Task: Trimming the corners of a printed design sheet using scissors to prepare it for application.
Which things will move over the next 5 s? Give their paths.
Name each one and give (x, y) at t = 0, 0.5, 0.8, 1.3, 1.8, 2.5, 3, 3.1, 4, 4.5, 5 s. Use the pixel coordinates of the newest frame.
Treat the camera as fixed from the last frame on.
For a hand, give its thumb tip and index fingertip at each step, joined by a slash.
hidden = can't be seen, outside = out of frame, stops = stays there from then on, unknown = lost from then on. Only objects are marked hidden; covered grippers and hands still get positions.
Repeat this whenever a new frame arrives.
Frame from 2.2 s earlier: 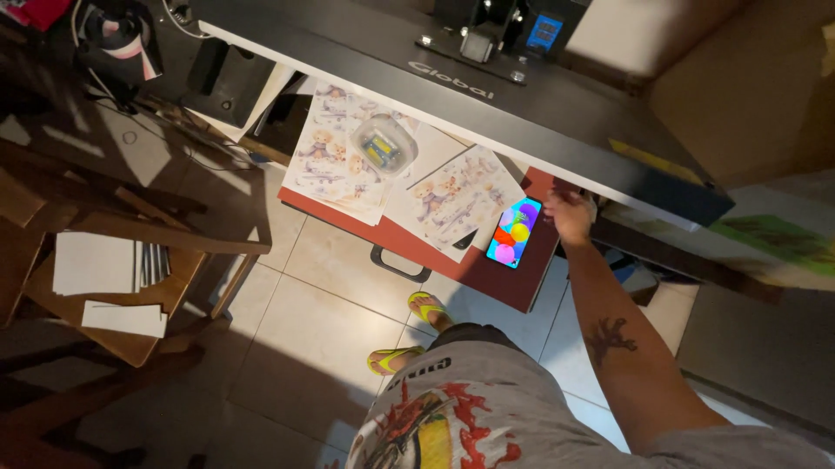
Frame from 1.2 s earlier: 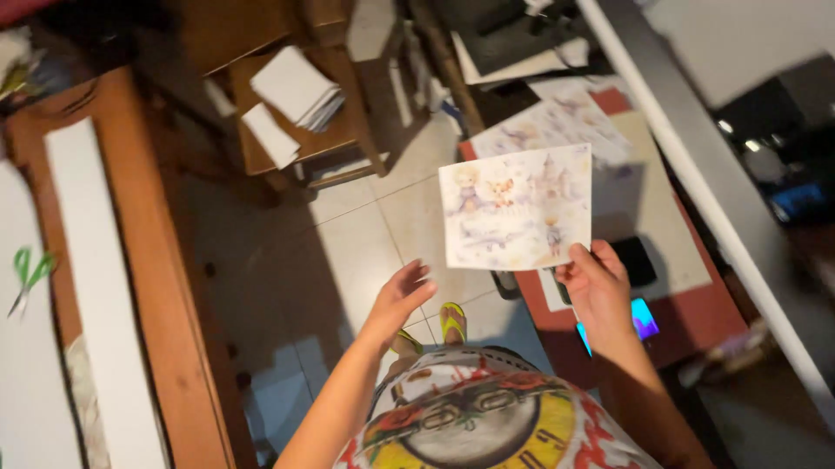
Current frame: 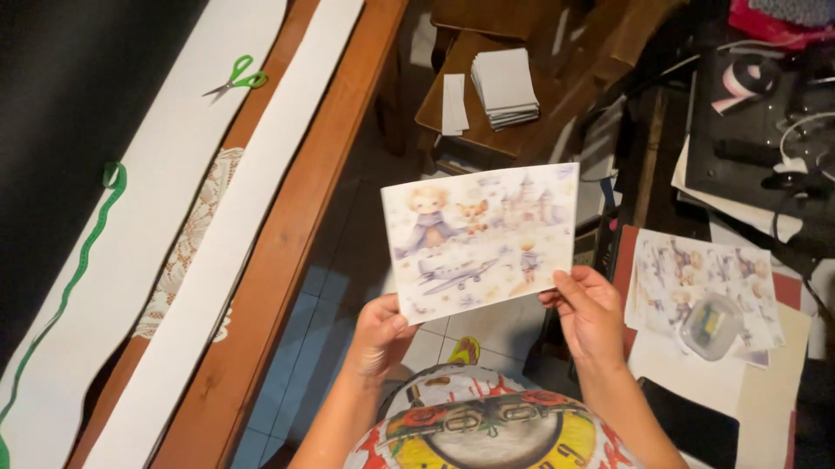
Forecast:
printed design sheet with blue back: (481, 241) (361, 181) (267, 192) (227, 164) (226, 144) (193, 165) (187, 182) (199, 187) (230, 191) (227, 194) (221, 203)
left hand: (410, 317)/(421, 302) (212, 283)/(235, 259) (192, 244)/(202, 240) (125, 217)/(141, 212) (123, 203)/(132, 186) (98, 209)/(120, 197) (94, 183)/(120, 174) (106, 184)/(134, 168) (126, 185)/(136, 219) (104, 183)/(117, 231) (85, 198)/(88, 246)
right hand: (561, 275)/(565, 275) (399, 225)/(407, 226) (297, 229)/(306, 228) (263, 195)/(269, 187) (268, 165)/(272, 159) (267, 169)/(259, 112) (161, 163)/(159, 160) (140, 160)/(152, 153) (143, 143)/(156, 139) (152, 149)/(163, 138) (198, 137)/(208, 129)

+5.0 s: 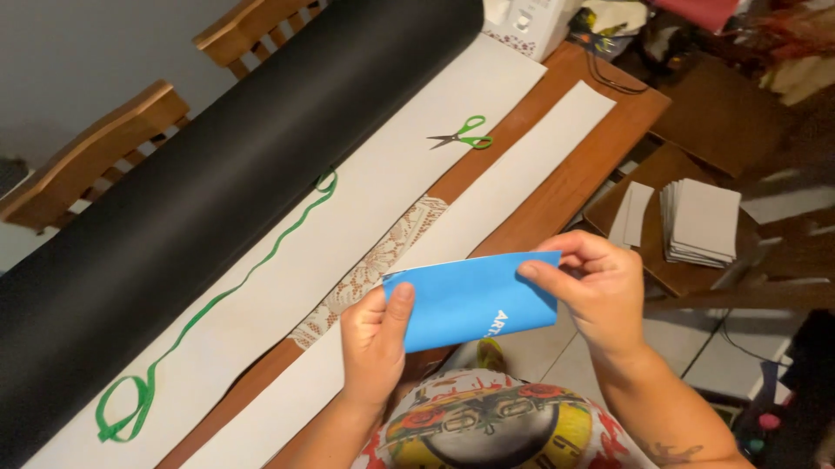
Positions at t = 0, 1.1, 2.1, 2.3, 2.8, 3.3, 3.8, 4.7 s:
printed design sheet with blue back: (474, 301) (483, 309) (473, 300) (472, 301) (447, 326) (402, 334) (385, 329) (369, 337)
green-handled scissors: (458, 135) (458, 135) (458, 135) (458, 135) (458, 135) (458, 135) (457, 123) (443, 262)
left hand: (407, 288)/(387, 332) (415, 295)/(398, 339) (411, 287)/(386, 329) (413, 288)/(418, 318) (440, 316)/(445, 311) (392, 315)/(394, 312) (359, 323)/(361, 321) (351, 290)/(364, 292)
right hand: (523, 265)/(536, 259) (532, 278)/(549, 268) (518, 268)/(535, 264) (511, 269)/(524, 252) (449, 313)/(450, 307) (459, 211)/(453, 214) (480, 122)/(474, 119) (474, 306)/(484, 265)

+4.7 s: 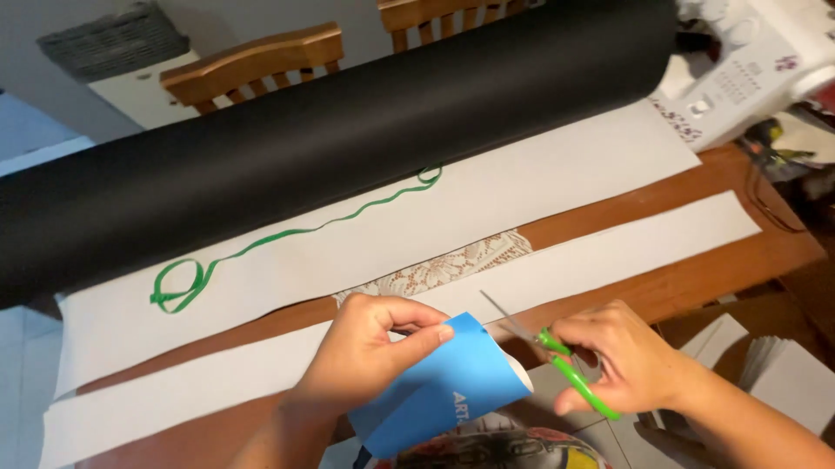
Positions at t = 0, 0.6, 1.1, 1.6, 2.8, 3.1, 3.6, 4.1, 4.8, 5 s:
printed design sheet with blue back: (441, 386) (444, 420) (447, 432) (450, 445) (451, 456) (441, 455) (429, 460) (414, 464) outside outside
green-handled scissors: (548, 350) (536, 399) (539, 408) (541, 408) (567, 432) (566, 433) (573, 441) (585, 446) (586, 453) (586, 454)
left hand: (445, 331)/(453, 336) (466, 364)/(472, 362) (468, 372)/(475, 369) (474, 383)/(480, 383) (486, 400)/(489, 403) (484, 409)/(505, 348) (482, 419)/(508, 306) (479, 431)/(515, 321) (475, 449)/(527, 353) (473, 450)/(528, 353)
right hand: (560, 412)/(577, 365) (538, 465)/(577, 408) outside/(580, 421) (551, 428)/(580, 426) (563, 445)/(628, 444) (567, 451)/(637, 447) (577, 464)/(652, 452) outside/(665, 455) outside/(679, 462) outside/(674, 463)

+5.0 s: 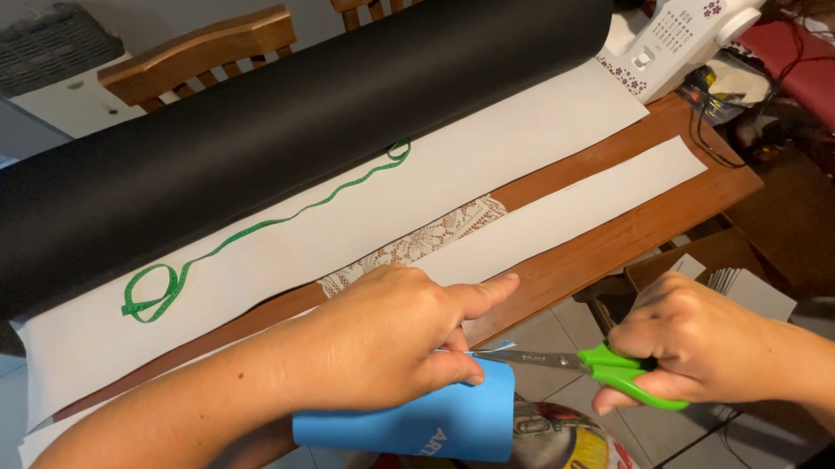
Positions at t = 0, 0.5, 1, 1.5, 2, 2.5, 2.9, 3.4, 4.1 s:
printed design sheet with blue back: (411, 413) (420, 418) (424, 416) (450, 387) (496, 344) (508, 326) (519, 335) (524, 329) (515, 325)
green-handled scissors: (578, 361) (578, 365) (575, 361) (572, 296) (645, 311) (672, 336) (670, 341) stops
left hand: (474, 376)/(514, 282) (482, 382)/(523, 292) (490, 381)/(526, 286) (505, 355)/(534, 257) (458, 316)/(454, 317) (481, 290)/(488, 293) (506, 323)/(513, 309) (503, 309)/(524, 300) (497, 296)/(516, 290)
right hand: (598, 411)/(655, 363) (596, 410)/(651, 362) (593, 404)/(642, 359) (557, 376)/(538, 330) (578, 344)/(586, 329) (587, 327)/(595, 332) (583, 325)/(582, 314) (583, 321)/(583, 313) (584, 322)/(586, 323)

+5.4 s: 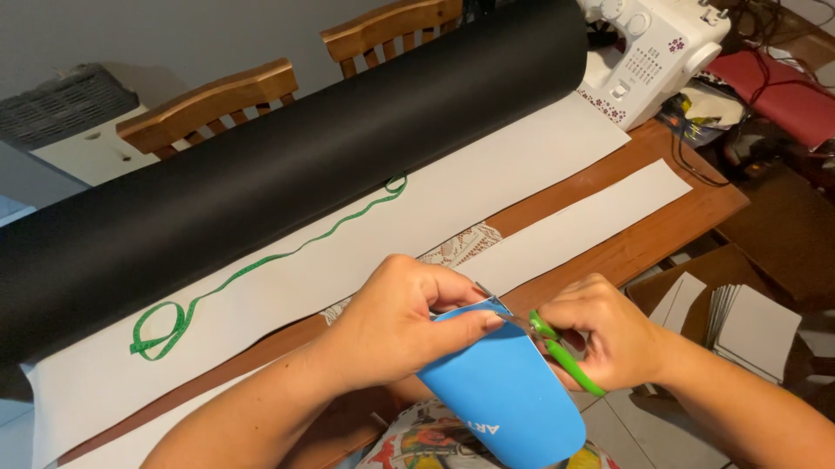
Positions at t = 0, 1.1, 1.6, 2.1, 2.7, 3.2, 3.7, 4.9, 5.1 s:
printed design sheet with blue back: (502, 387) (496, 389) (493, 386) (481, 397) (464, 412) (461, 418) (467, 422) (472, 304) (480, 301)
green-handled scissors: (534, 331) (534, 328) (545, 322) (561, 322) (583, 332) (593, 336) (581, 341) (666, 278) (615, 257)
left hand: (498, 320)/(489, 337) (493, 321)/(498, 333) (495, 318)/(498, 332) (494, 332)/(466, 347) (491, 360)/(487, 364) (485, 363)/(466, 377) (493, 364)/(437, 323) (412, 256)/(415, 263) (411, 267)/(414, 257)
right hand: (525, 351)/(570, 347) (527, 356)/(579, 343) (541, 346)/(594, 336) (563, 343)/(620, 343) (613, 348)/(665, 329) (651, 352)/(671, 324) (646, 355)/(670, 323) (561, 314)/(570, 267) (541, 303)/(546, 284)

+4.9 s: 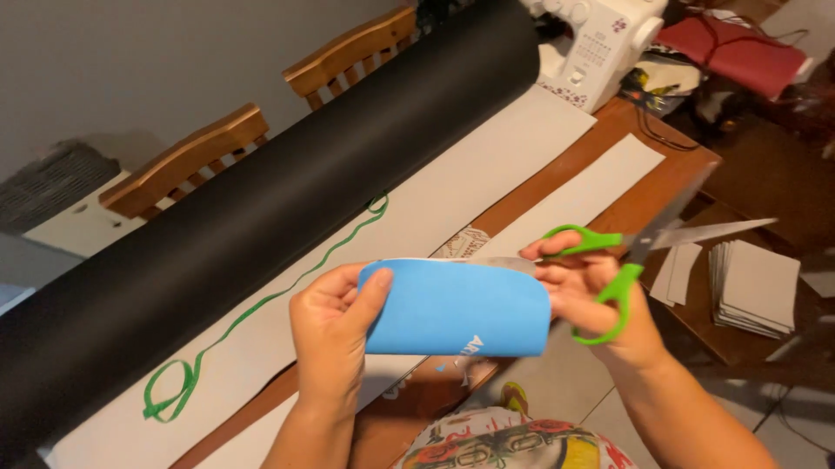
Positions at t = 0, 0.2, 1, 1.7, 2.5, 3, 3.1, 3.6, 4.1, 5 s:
printed design sheet with blue back: (454, 309) (461, 304) (424, 240) (438, 236) (478, 235) (486, 237) (485, 235) (469, 241) (469, 243) (364, 260)
green-handled scissors: (634, 250) (581, 239) (576, 231) (615, 220) (670, 219) (680, 217) (680, 215) (671, 218) (677, 219) (607, 249)
left hand: (386, 273)/(392, 279) (389, 283)/(392, 273) (411, 265)/(419, 252) (433, 276)/(436, 255) (370, 279)/(381, 307) (369, 292)/(391, 315) (376, 291)/(393, 299) (375, 283)/(384, 282) (372, 285)/(380, 280) (432, 294)/(398, 258)
right hand: (542, 303)/(543, 255) (520, 296)/(522, 277) (510, 280)/(533, 243) (538, 259)/(565, 226) (576, 256)/(609, 225) (585, 252)/(621, 222) (585, 253)/(617, 220) (577, 255)/(607, 224) (583, 258)/(610, 224) (556, 291)/(538, 236)

